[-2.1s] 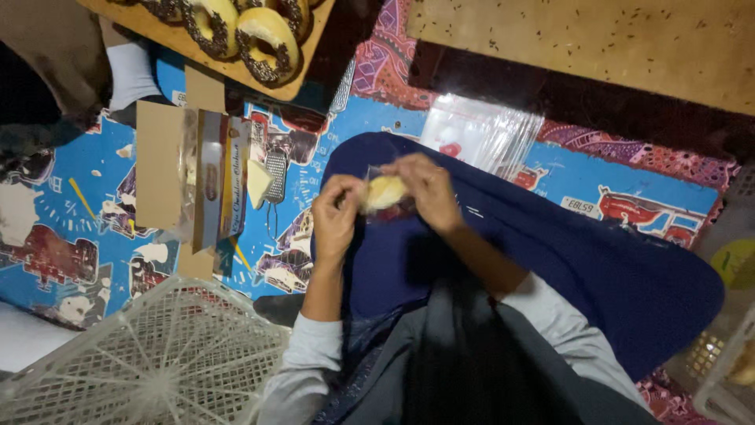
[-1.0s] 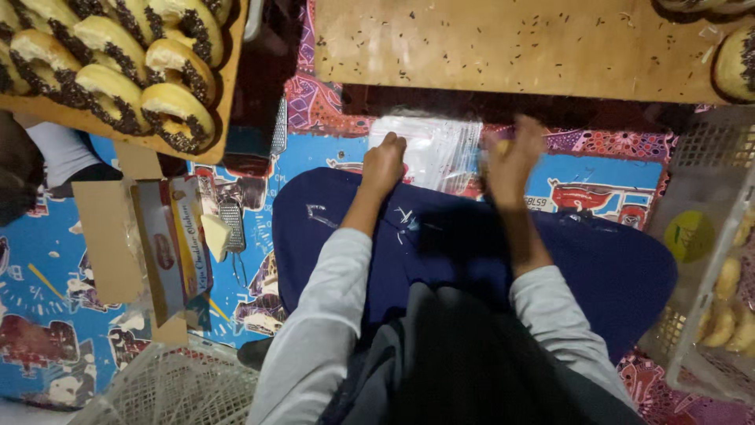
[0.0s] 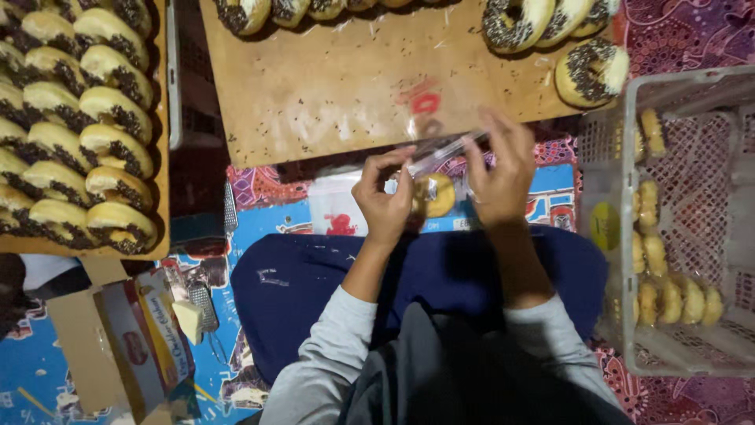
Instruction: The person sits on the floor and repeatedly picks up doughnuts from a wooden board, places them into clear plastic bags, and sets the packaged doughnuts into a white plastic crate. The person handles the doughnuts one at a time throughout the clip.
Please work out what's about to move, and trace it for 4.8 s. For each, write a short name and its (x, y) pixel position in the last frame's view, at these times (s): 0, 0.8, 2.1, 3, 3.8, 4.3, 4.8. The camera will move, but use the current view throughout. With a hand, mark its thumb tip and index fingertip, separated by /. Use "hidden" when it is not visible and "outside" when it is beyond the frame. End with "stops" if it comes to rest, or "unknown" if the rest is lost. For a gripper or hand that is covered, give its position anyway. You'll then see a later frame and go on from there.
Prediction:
chocolate and cheese doughnut: (517, 21) (517, 21) (451, 123) (406, 148) (299, 272) (270, 325) (266, 301)
clear plastic bag with red logo: (434, 132) (462, 141) (411, 97) (400, 132) (305, 264) (274, 314) (271, 292)
left hand: (406, 166)/(405, 165) (441, 139)/(440, 128) (370, 85)/(387, 74) (393, 137)/(367, 107) (274, 287)/(275, 280) (241, 309)/(245, 299) (228, 338)/(220, 322)
right hand: (458, 149)/(471, 121) (483, 151)/(488, 125) (448, 154)/(476, 97) (402, 175)/(428, 123) (308, 278)/(310, 259) (240, 326)/(211, 319) (288, 322)/(274, 289)

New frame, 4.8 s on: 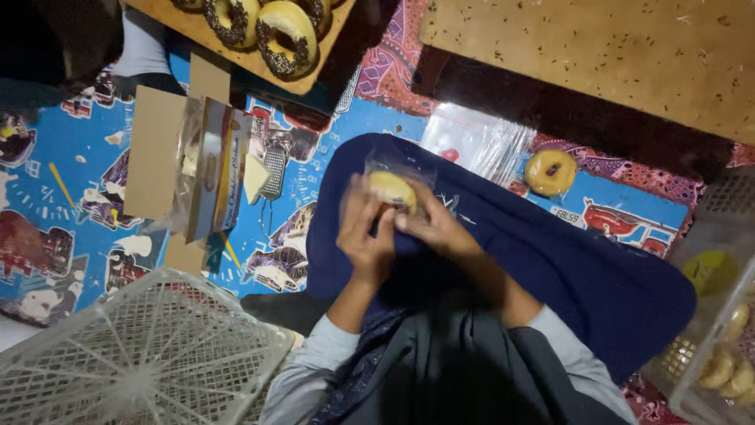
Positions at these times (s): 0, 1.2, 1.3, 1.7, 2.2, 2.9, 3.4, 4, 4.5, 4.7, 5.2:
chocolate and cheese doughnut: (392, 194) (561, 171) (560, 177) stops
chocolate and cheese doughnut: outside outside outside outside outside outside (677, 76) (447, 183) (386, 218) (391, 210) (392, 219)
clear plastic bag with red logo: (395, 189) (561, 170) stops
clear plastic bag with red logo: hidden (487, 149) (482, 152) (493, 140) (619, 125) (663, 62) (722, 80) (462, 179) (386, 213) (391, 208) (392, 219)
left hand: (366, 205)/(359, 187) (464, 141)/(468, 121) (454, 144)/(458, 133) (494, 142)/(484, 110) (592, 163)/(597, 150) (615, 21)/(648, 27) (654, 51)/(676, 25) (429, 165)/(435, 161) (373, 191)/(376, 184) (368, 193)/(373, 187) (349, 184)/(375, 182)
right hand: (407, 223)/(402, 187) (586, 156)/(585, 157) (586, 157)/(599, 155) (497, 143)/(496, 140) (595, 153)/(627, 113) outside (688, 99)/outside (473, 178)/(478, 167) (384, 199)/(372, 174) (424, 161)/(420, 138) (413, 184)/(387, 183)

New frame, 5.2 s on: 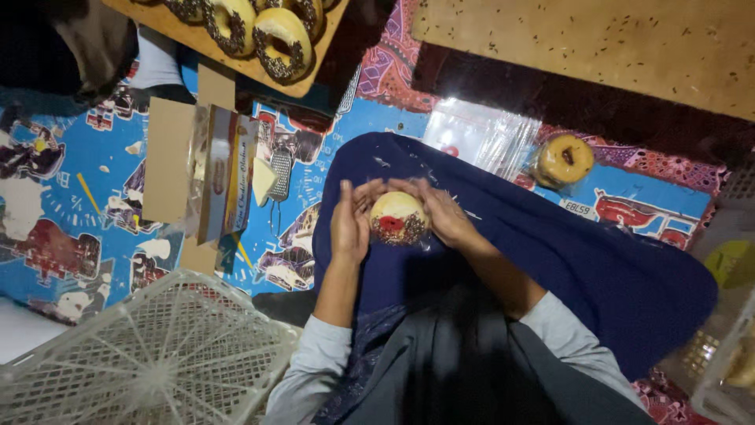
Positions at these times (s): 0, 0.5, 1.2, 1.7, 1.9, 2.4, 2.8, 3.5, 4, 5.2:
doughnut in clear bag: (551, 168) (551, 168) (551, 168) (560, 195) (561, 185) (615, 196) outside outside stops
chocolate and cheese doughnut: (566, 158) (566, 158) (566, 158) (566, 187) (565, 178) (613, 200) outside outside stops
chocolate and cheese doughnut: (398, 218) (396, 201) (582, 167) (567, 178) (565, 170) (598, 204) outside outside stops
clear plastic bag with red logo: (566, 158) (566, 158) (566, 158) (568, 188) (570, 180) (615, 202) outside outside stops
clear plastic bag with red logo: (398, 218) (396, 201) (583, 167) (569, 180) (573, 172) (604, 208) outside outside stops
clear plastic bag with red logo: hidden hidden hidden hidden hidden hidden hidden (498, 146) (592, 146) outside
left hand: (352, 185)/(378, 181) (372, 210)/(373, 225) (573, 156)/(549, 160) (561, 169)/(554, 171) (558, 164)/(559, 157) (615, 193)/(604, 163) (614, 205)/(611, 176) (477, 153)/(480, 145) (565, 124)/(566, 88) (752, 61)/outside
right hand: (417, 181)/(391, 183) (427, 195)/(433, 207) (605, 166)/(609, 167) (617, 162)/(603, 170) (671, 150)/(661, 153) (676, 203)/(695, 195) outside (628, 197)/(665, 168) (631, 153)/(652, 130) outside

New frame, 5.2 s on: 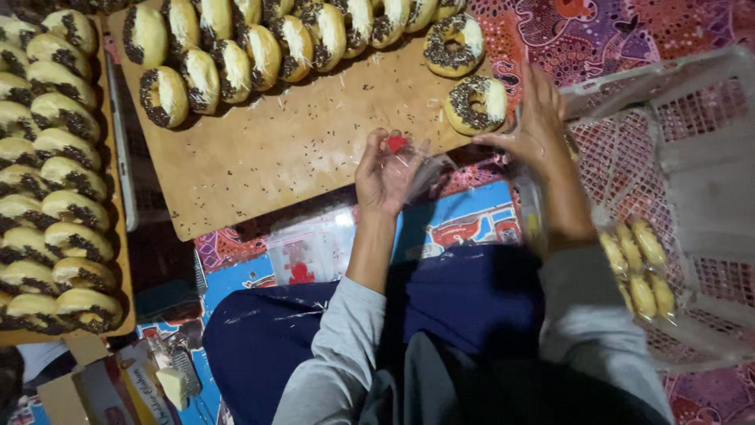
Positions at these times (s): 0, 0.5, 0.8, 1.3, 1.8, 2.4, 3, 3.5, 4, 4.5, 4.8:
chocolate and cheese doughnut: (477, 104) (410, 200) (374, 181) (260, 324) (224, 398) (223, 381) (223, 377) (253, 386) (194, 385) (189, 355) (267, 310)
clear plastic bag with red logo: (410, 162) (366, 164) (377, 173) (260, 319) (225, 388) (226, 378) (223, 376) (249, 380) (195, 384) (190, 356) (268, 312)
left hand: (373, 141)/(381, 141) (323, 158)/(340, 135) (360, 190)/(383, 172) (235, 343)/(239, 333) (209, 374)/(214, 365) (196, 390)/(200, 377) outside/(164, 379) (209, 379)/(221, 369) (163, 401)/(173, 400) (170, 390)/(183, 398) (243, 338)/(246, 340)
right hand: (473, 146)/(510, 76) (413, 227)/(430, 174) (365, 216)/(396, 167) (270, 321)/(271, 305) (193, 392)/(170, 385) (228, 345)/(210, 326) (242, 394)/(215, 362) (238, 348)/(235, 354) (204, 367)/(192, 359) (211, 345)/(222, 344) (297, 290)/(300, 283)

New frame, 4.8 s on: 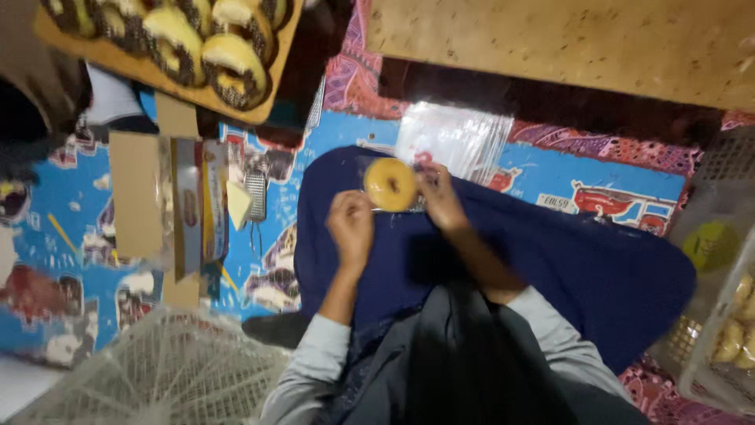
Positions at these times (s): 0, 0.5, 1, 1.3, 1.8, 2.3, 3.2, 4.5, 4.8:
chocolate and cheese doughnut: (390, 184) (521, 157) (527, 165) stops
chocolate and cheese doughnut: outside outside outside outside outside (649, 96) (468, 122) (341, 231) (334, 209)
clear plastic bag with red logo: (390, 187) (521, 157) (527, 165) stops
clear plastic bag with red logo: hidden (449, 147) (460, 130) (539, 97) (607, 45) (586, 32) (472, 116) (341, 228) (333, 207)
left hand: (369, 198)/(369, 202) (426, 148)/(428, 144) (435, 109)/(429, 90) (538, 149)/(535, 138) (580, 3)/(590, 6) (549, 7)/outside (483, 197)/(482, 157) (285, 220)/(300, 203) (298, 214)/(309, 217)
right hand: (423, 180)/(426, 175) (505, 141)/(533, 120) (487, 134)/(496, 108) (537, 130)/(568, 84) outside (641, 120)/(697, 61) (470, 154)/(488, 96) (358, 215)/(347, 201) (356, 189)/(357, 197)

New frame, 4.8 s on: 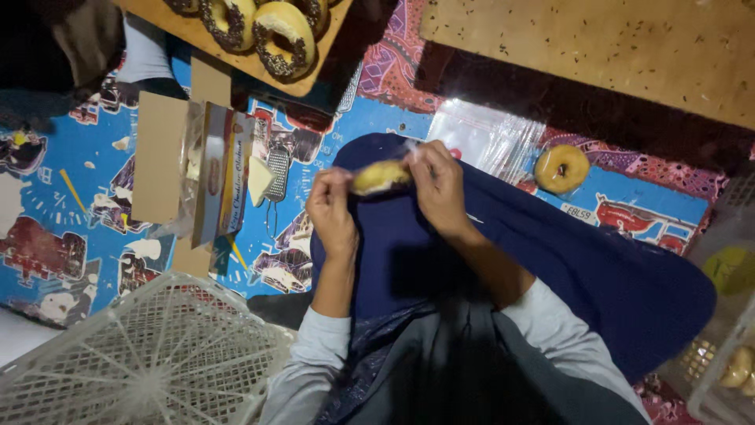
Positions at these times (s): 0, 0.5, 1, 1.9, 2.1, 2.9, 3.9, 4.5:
chocolate and cheese doughnut: (381, 179) (440, 175) (559, 162) (588, 140) stops
chocolate and cheese doughnut: outside outside outside outside outside outside outside (438, 67)
clear plastic bag with red logo: (381, 177) (440, 177) (559, 162) (588, 140) stops
clear plastic bag with red logo: hidden hidden (488, 140) (521, 84) (511, 77) outside outside (441, 64)
left hand: (340, 179)/(350, 185) (420, 181)/(419, 183) (464, 142)/(469, 137) (512, 97)/(512, 85) (517, 97)/(523, 85) outside outside (464, 133)/(451, 100)
right hand: (410, 161)/(407, 170) (467, 167)/(472, 161) (574, 137)/(599, 122) (526, 95)/(525, 71) (522, 89)/(523, 55) outside (467, 32)/outside (445, 91)/(462, 41)

